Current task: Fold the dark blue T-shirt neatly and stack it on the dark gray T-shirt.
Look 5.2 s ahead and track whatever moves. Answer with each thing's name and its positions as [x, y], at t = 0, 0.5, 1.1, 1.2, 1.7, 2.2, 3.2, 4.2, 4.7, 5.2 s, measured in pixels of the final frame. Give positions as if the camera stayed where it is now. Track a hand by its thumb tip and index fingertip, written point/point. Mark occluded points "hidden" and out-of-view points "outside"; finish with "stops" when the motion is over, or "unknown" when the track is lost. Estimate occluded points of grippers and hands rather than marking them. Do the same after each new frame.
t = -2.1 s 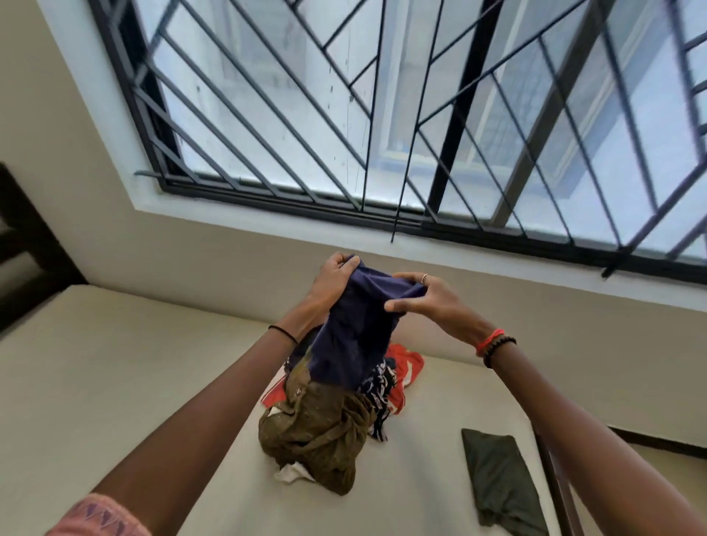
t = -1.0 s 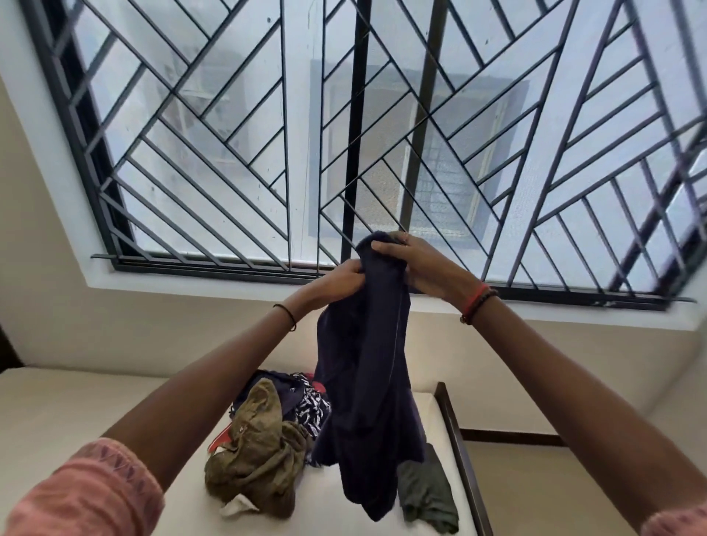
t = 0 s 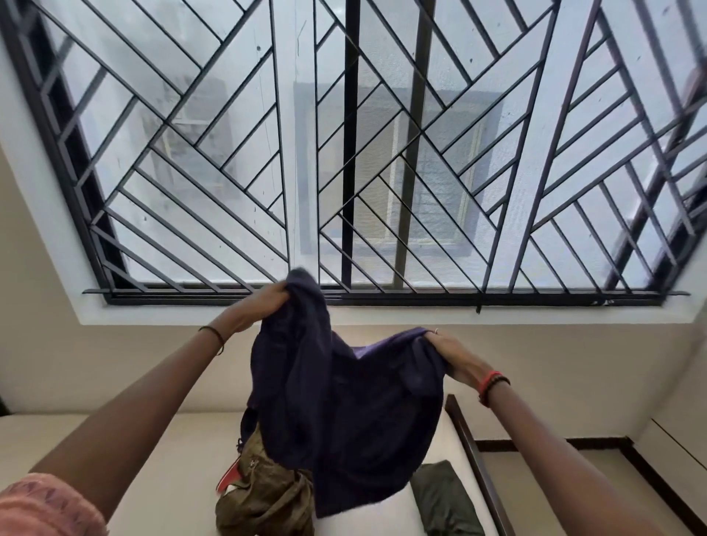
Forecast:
dark blue T-shirt: [342, 403] [381, 414] [395, 399] [385, 380] [364, 372] [395, 396] [399, 408] [399, 421] [392, 429] [410, 414]
left hand: [290, 293]/[306, 295] [353, 331]/[351, 344] [354, 269]/[372, 271] [356, 252]/[374, 251] [308, 237]/[321, 236] [304, 315]/[311, 321] [416, 307]/[409, 308] [340, 315]/[374, 327] [338, 332]/[352, 343] [353, 323]/[352, 312]
right hand: [422, 338]/[411, 342] [377, 312]/[377, 323] [419, 342]/[407, 335] [421, 348]/[411, 345] [431, 334]/[423, 336] [433, 296]/[425, 306] [421, 298]/[430, 303] [458, 375]/[473, 370] [463, 350]/[477, 348] [473, 308]/[467, 301]

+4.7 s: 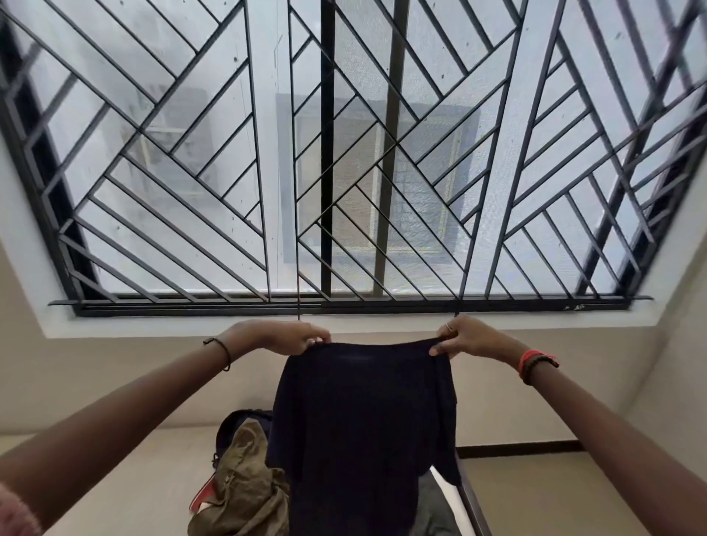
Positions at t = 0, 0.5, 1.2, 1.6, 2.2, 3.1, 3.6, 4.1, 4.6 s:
dark blue T-shirt: [362, 437] [379, 421] [381, 405] [359, 421] [373, 417] [368, 411] [341, 355] [320, 365] [326, 367]
left hand: [309, 340]/[323, 350] [323, 330]/[322, 320] [318, 291]/[326, 297] [345, 310]/[347, 311] [361, 313]/[368, 311] [387, 293]/[378, 297] [353, 239]/[348, 239] [340, 222]/[330, 226] [337, 222]/[331, 223]
right hand: [432, 355]/[445, 353] [441, 314]/[435, 307] [448, 302]/[441, 292] [393, 314]/[398, 313] [366, 309]/[371, 308] [395, 310]/[391, 300] [419, 342]/[403, 314] [392, 378]/[380, 377] [346, 395]/[351, 397]

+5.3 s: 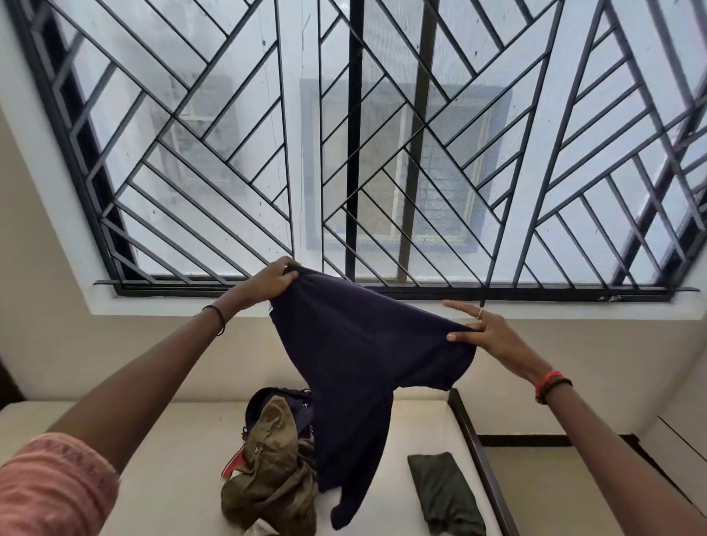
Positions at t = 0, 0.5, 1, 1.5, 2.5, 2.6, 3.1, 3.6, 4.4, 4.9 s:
dark blue T-shirt: [356, 370] [355, 400] [371, 421] [377, 418] [377, 478] [372, 535] outside outside outside outside
left hand: [294, 272]/[302, 272] [340, 317]/[335, 316] [326, 338]/[319, 335] [335, 343]/[329, 346] [325, 522]/[330, 521] outside outside outside outside outside
right hand: [450, 344]/[441, 316] [456, 364]/[470, 360] [482, 390]/[481, 383] [465, 378]/[463, 372] [469, 526]/[451, 496] outside outside outside outside outside

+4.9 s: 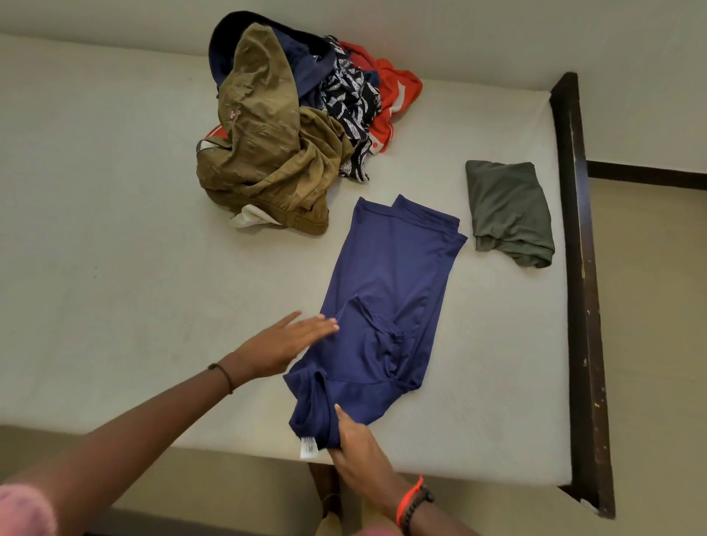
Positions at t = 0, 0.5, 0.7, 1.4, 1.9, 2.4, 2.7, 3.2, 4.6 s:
dark blue T-shirt: [379, 315] [385, 331] [382, 354] [383, 325] [381, 320] [381, 321] [376, 368] [386, 362] [381, 346]
left hand: [295, 342]/[336, 325] [318, 373]/[366, 368] [333, 429]/[358, 417] [347, 370]/[347, 362] [351, 398]/[366, 357] [341, 404]/[363, 350] [338, 426]/[361, 403] [349, 337]/[355, 337] [374, 333]/[369, 324]
right hand: [336, 433]/[323, 424] [370, 468]/[358, 458] [396, 472]/[378, 466] [407, 258]/[404, 255] [365, 413]/[372, 358] [400, 400]/[392, 367] [397, 450]/[381, 406] [432, 355]/[429, 356] [376, 332]/[393, 325]

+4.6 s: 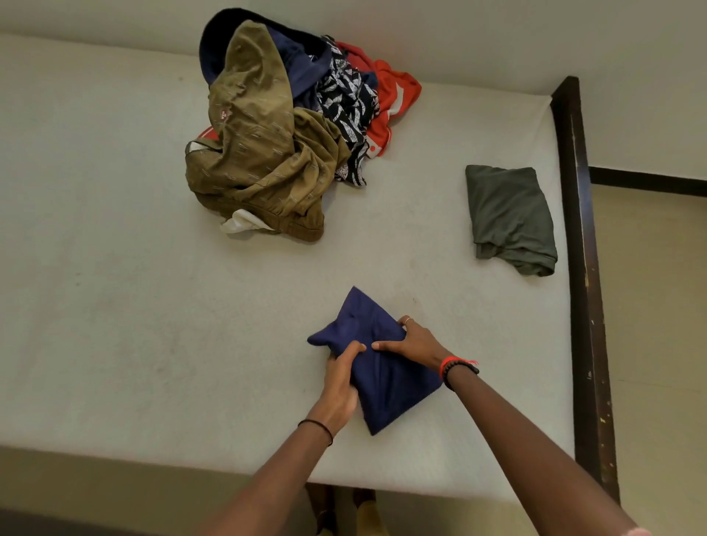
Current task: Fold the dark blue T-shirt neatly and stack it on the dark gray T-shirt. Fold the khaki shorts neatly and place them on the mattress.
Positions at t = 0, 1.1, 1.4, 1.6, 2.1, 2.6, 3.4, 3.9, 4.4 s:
dark blue T-shirt: [378, 359] [493, 307] [543, 231] [543, 187] [521, 201] [521, 208] [527, 193] stops
khaki shorts: [263, 146] [263, 146] [263, 146] [263, 146] [263, 146] [263, 146] [263, 146] [263, 140] [232, 123]
left hand: [370, 345]/[365, 336] [471, 247]/[473, 266] [537, 202]/[519, 172] [524, 173]/[494, 159] [494, 209]/[499, 221] [484, 251]/[489, 247] [312, 185]/[321, 188] [208, 183]/[195, 155] [182, 125]/[183, 141]
right hand: [372, 344]/[391, 336] [518, 300]/[492, 297] [565, 218]/[545, 219] [564, 187]/[558, 187] [542, 238]/[550, 231] [552, 253]/[557, 248] [434, 184]/[432, 192] [294, 179]/[303, 173] [278, 148]/[278, 152]

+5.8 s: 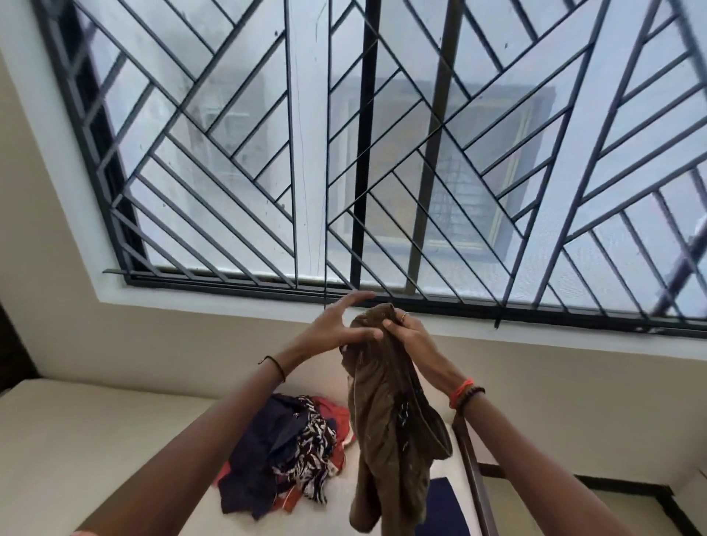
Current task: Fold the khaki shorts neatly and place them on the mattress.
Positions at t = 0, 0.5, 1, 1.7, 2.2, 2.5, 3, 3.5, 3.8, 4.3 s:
khaki shorts: [392, 420] [370, 401] [368, 374] [395, 394] [398, 427] [395, 434] [397, 440] [402, 415] [402, 408] [396, 446]
left hand: [380, 337]/[380, 304] [396, 281]/[400, 282] [320, 273]/[316, 272] [315, 296]/[347, 290] [341, 324]/[332, 298] [331, 325]/[324, 309] [327, 326]/[329, 305] [335, 294]/[338, 292] [315, 290]/[330, 294] [362, 303]/[355, 308]
right hand: [385, 323]/[373, 317] [412, 345]/[419, 325] [431, 349]/[429, 336] [471, 318]/[455, 297] [470, 352]/[457, 323] [473, 366]/[475, 356] [491, 366]/[490, 351] [517, 343]/[533, 322] [559, 357]/[556, 330] [494, 342]/[506, 342]

